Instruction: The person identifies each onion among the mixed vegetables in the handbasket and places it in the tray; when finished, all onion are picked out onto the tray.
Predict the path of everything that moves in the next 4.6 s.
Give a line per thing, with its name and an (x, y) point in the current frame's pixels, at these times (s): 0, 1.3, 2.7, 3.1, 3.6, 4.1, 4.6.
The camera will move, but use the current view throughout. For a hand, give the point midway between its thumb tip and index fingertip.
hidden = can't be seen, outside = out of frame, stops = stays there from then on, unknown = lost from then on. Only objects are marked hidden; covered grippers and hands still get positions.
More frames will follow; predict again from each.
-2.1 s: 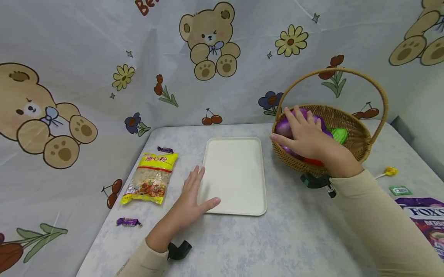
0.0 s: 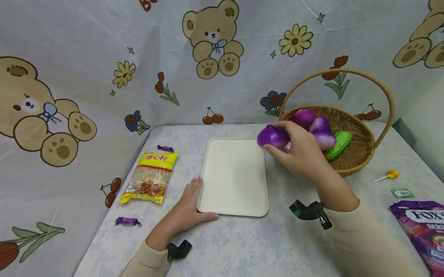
large dark purple onion: (273, 138) (248, 197) (250, 199) stops
right hand: (272, 137) (247, 198) (246, 192) (252, 175) (275, 138) (303, 124) (310, 127)

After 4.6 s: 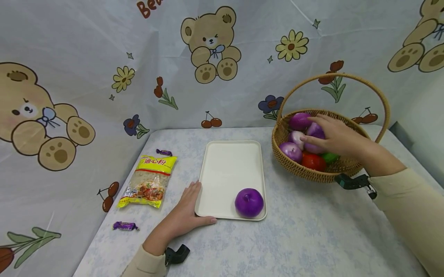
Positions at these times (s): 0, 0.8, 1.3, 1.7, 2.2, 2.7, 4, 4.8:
flat purple onion: (314, 145) (314, 144) (314, 143) (312, 139) (276, 138) (245, 164) (246, 177) (247, 178)
right hand: (307, 130) (311, 145) (312, 144) (309, 138) (273, 139) (243, 166) (242, 179) (251, 165)

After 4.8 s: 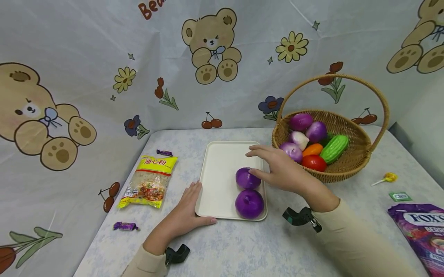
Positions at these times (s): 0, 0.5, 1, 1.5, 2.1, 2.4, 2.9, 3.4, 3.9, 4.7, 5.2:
light purple onion: (291, 152) (291, 152) (291, 152) (291, 152) (289, 149) (289, 150) (290, 149) (293, 133) (273, 127) (240, 148) (245, 155)
right hand: (251, 165) (281, 139) (293, 136) (290, 141) (289, 148) (290, 152) (290, 149) (294, 135) (273, 129) (240, 148) (246, 154)

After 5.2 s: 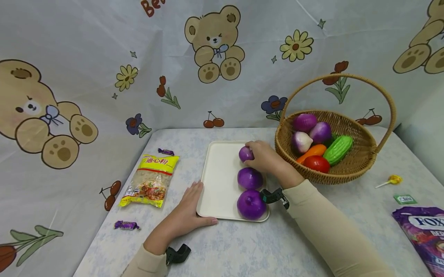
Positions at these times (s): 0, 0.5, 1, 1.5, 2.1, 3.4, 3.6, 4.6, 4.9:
right hand: (248, 154) (248, 154) (250, 151) (255, 142) (292, 123) (302, 118) (302, 121) (302, 121) (298, 122)

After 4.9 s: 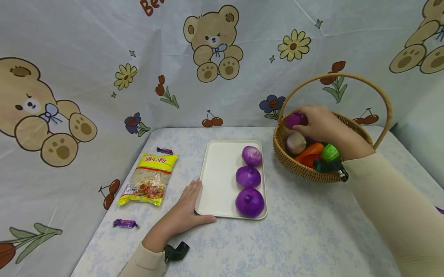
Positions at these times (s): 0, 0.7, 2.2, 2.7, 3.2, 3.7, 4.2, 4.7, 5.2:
magenta onion: (296, 121) (250, 151) (222, 196) stops
right hand: (295, 120) (250, 153) (223, 191) (239, 158) (276, 129) unknown

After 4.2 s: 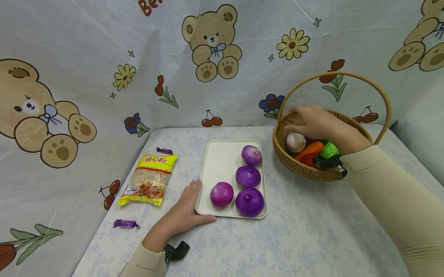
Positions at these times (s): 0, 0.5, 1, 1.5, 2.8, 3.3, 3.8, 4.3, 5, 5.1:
white onion: (296, 142) (296, 142) (294, 139) (294, 135) (250, 142) (226, 161) (223, 168) (219, 173) stops
right hand: (290, 120) (291, 129) (288, 138) (290, 135) (246, 143) (223, 162) (219, 170) (219, 171) (228, 152) (232, 148)

